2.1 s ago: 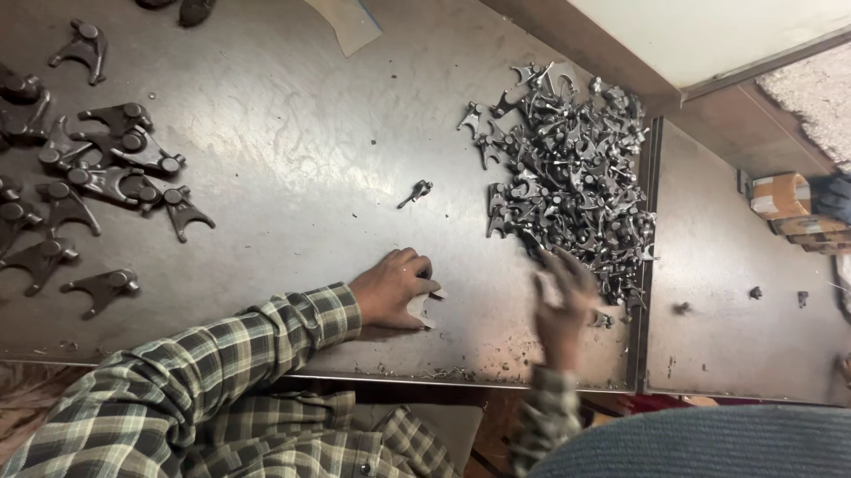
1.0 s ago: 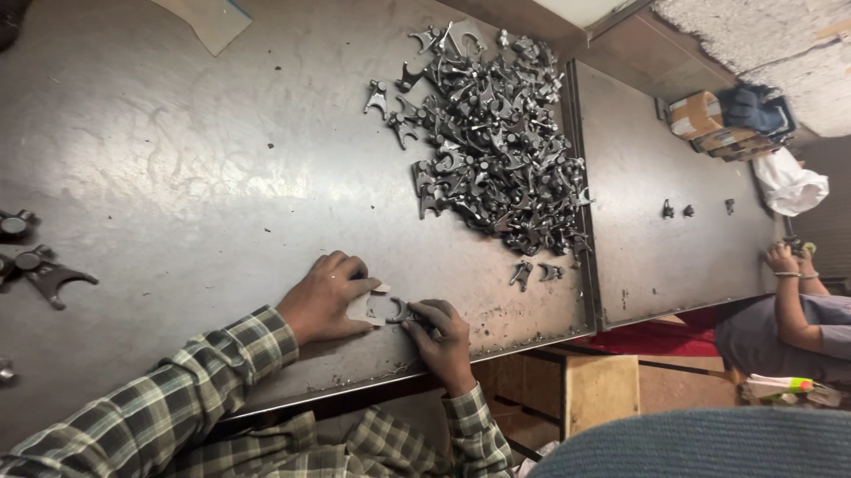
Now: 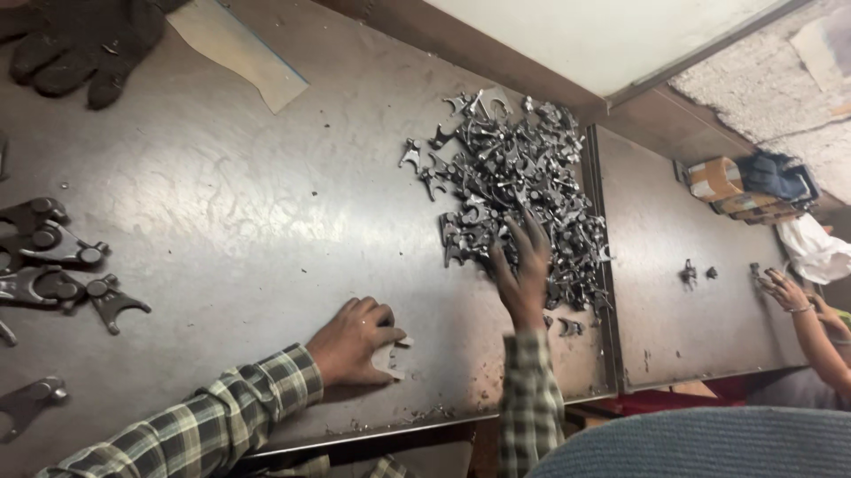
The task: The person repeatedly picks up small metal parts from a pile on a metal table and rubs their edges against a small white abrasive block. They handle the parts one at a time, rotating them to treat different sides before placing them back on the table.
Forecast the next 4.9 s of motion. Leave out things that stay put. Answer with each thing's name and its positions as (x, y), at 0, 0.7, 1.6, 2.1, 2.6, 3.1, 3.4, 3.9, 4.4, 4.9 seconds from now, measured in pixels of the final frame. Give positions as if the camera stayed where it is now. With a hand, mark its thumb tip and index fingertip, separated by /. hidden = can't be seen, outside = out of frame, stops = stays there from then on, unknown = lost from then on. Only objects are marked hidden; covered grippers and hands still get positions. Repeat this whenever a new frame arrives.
small metal shift fork: hidden hidden (435, 321) (434, 362) (407, 367) (546, 378) (712, 317) stops
small metal shift fork: hidden hidden (435, 291) (435, 291) (435, 291) (435, 291) (435, 291) (463, 313) (427, 373) (404, 365)
left hand: (390, 383)/(399, 337) (389, 383)/(397, 337) (371, 385)/(382, 335) (373, 387)/(381, 339) stops
right hand: (494, 245)/(509, 219) (403, 177)/(416, 161) (422, 332)/(440, 313) (444, 365)/(456, 346) (410, 375)/(418, 356) (524, 377)/(531, 361) (478, 319)/(485, 294) (445, 318)/(456, 308) (424, 381)/(434, 362) (406, 374)/(414, 356)

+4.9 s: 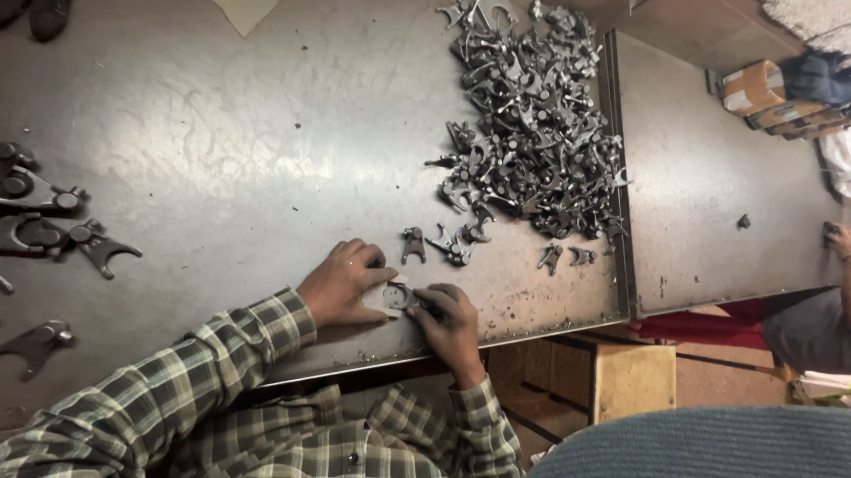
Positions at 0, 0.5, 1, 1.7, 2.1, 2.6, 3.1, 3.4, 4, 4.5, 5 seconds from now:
small metal shift fork: (406, 297) (629, 272) (737, 194) stops
small metal shift fork: (414, 243) (414, 243) (416, 249) (406, 298) (428, 315) (698, 217) (698, 217) (698, 217) (698, 217) hidden hidden
small metal shift fork: (451, 247) (451, 247) (451, 247) (451, 247) (451, 247) (451, 247) (388, 300) (379, 301) (680, 237) stops
small metal shift fork: (475, 231) (475, 231) (475, 231) (475, 231) (475, 231) (475, 231) (475, 231) (475, 231) (475, 231) (397, 295) (403, 298)
right hand: (412, 308)/(419, 289) (520, 284)/(515, 261) (426, 262)/(406, 244) (420, 312)/(426, 288) (446, 326)/(443, 302) (606, 278)/(607, 254) (602, 279)/(602, 254) (608, 277)/(610, 252) (613, 278)/(615, 253) (557, 285)/(560, 262) (424, 311)/(429, 289)

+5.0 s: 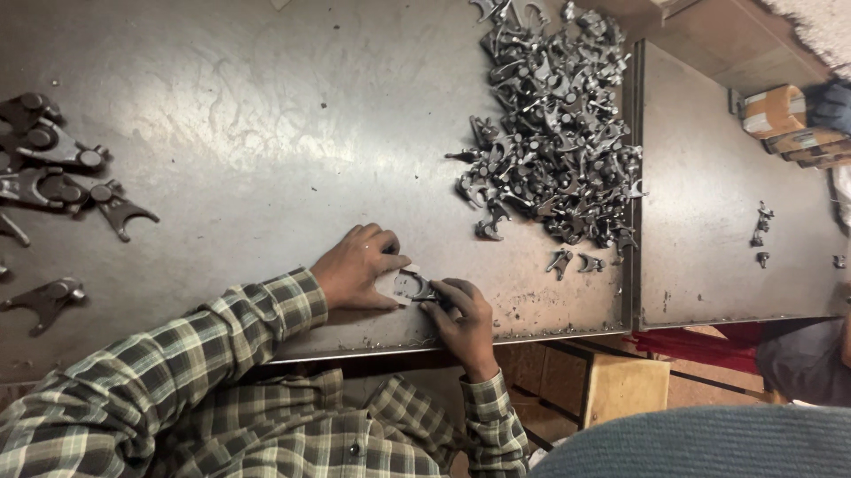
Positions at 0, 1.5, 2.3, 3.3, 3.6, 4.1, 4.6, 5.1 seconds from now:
small metal shift fork: (488, 230) hidden (539, 305) hidden hidden hidden hidden hidden
small metal shift fork: hidden (487, 212) (487, 212) (465, 273) (421, 286) (441, 300) (744, 236) hidden

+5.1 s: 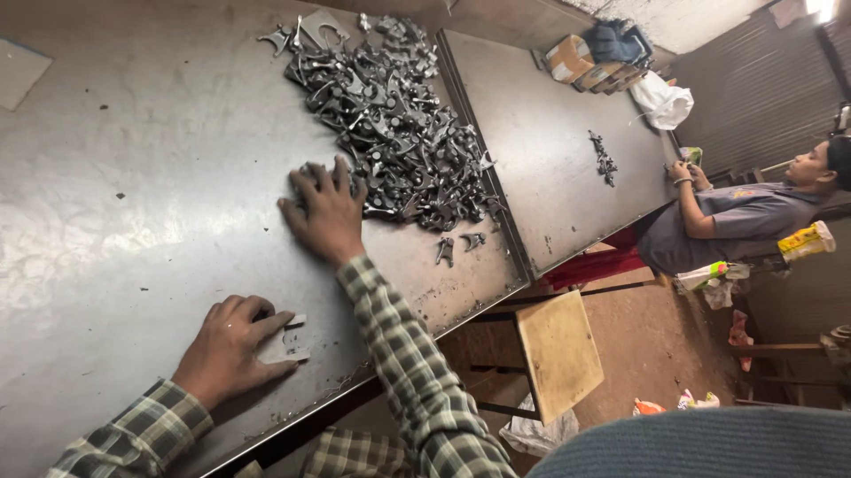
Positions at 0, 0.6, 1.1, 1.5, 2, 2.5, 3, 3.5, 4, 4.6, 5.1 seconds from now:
small metal shift fork: hidden (363, 304) (334, 327) (327, 327) (309, 332) (305, 328) (315, 327) (309, 332) hidden hidden hidden
small metal shift fork: hidden (332, 279) (332, 279) (332, 279) (332, 279) (332, 279) (332, 279) (332, 279) (344, 288) (337, 323) (306, 325)
right hand: (282, 204)/(295, 177) (381, 286)/(387, 276) (339, 343)/(340, 320) (333, 336)/(336, 313) (322, 341)/(320, 319) (319, 336)/(318, 314) (330, 334)/(329, 310) (320, 340)/(319, 317) (364, 308)/(367, 287) (346, 325)/(348, 300) (320, 337)/(317, 313)

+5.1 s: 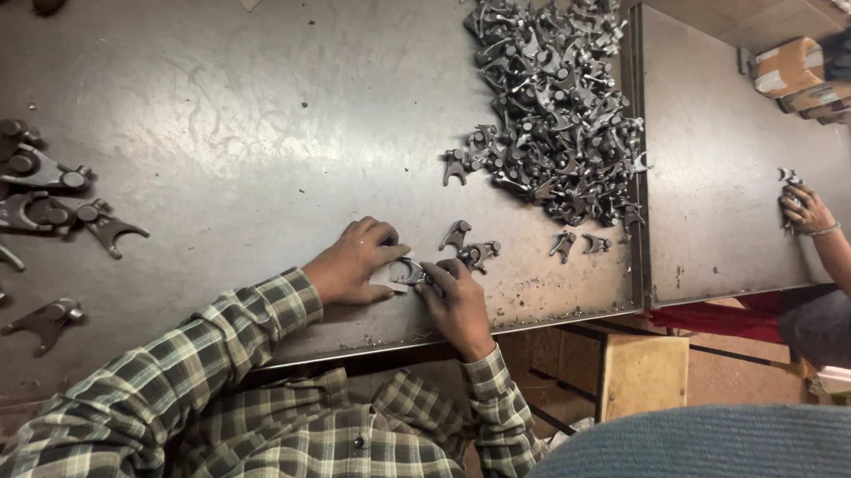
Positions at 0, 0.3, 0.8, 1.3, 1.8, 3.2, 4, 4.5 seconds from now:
small metal shift fork: (412, 272) (506, 288) hidden hidden hidden hidden hidden hidden
small metal shift fork: (485, 251) (485, 251) (503, 264) (436, 285) (415, 274) hidden hidden hidden
small metal shift fork: (469, 258) (469, 258) (469, 258) (469, 258) (469, 258) (447, 273) (413, 273) (447, 268)
right hand: (421, 287)/(426, 265) (504, 288)/(506, 271) (487, 264)/(494, 244) (438, 296)/(446, 277) (423, 282)/(429, 262) (450, 265)/(467, 260) (420, 286)/(430, 265) (448, 269)/(448, 254)

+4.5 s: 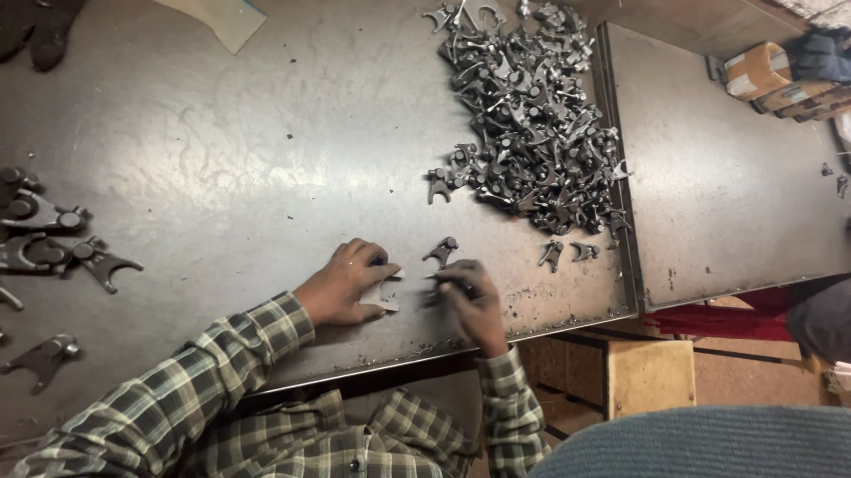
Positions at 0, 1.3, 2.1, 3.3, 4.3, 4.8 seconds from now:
small metal shift fork: (440, 251) (414, 292) hidden hidden hidden hidden
small metal shift fork: hidden hidden hidden (431, 271) (398, 293) hidden
small metal shift fork: hidden hidden hidden (447, 240) (447, 240) (452, 263)
right hand: (440, 286)/(439, 271) (424, 301)/(428, 284) (467, 163)/(484, 152) (451, 283)/(433, 260) (411, 308)/(416, 288) (455, 272)/(464, 256)

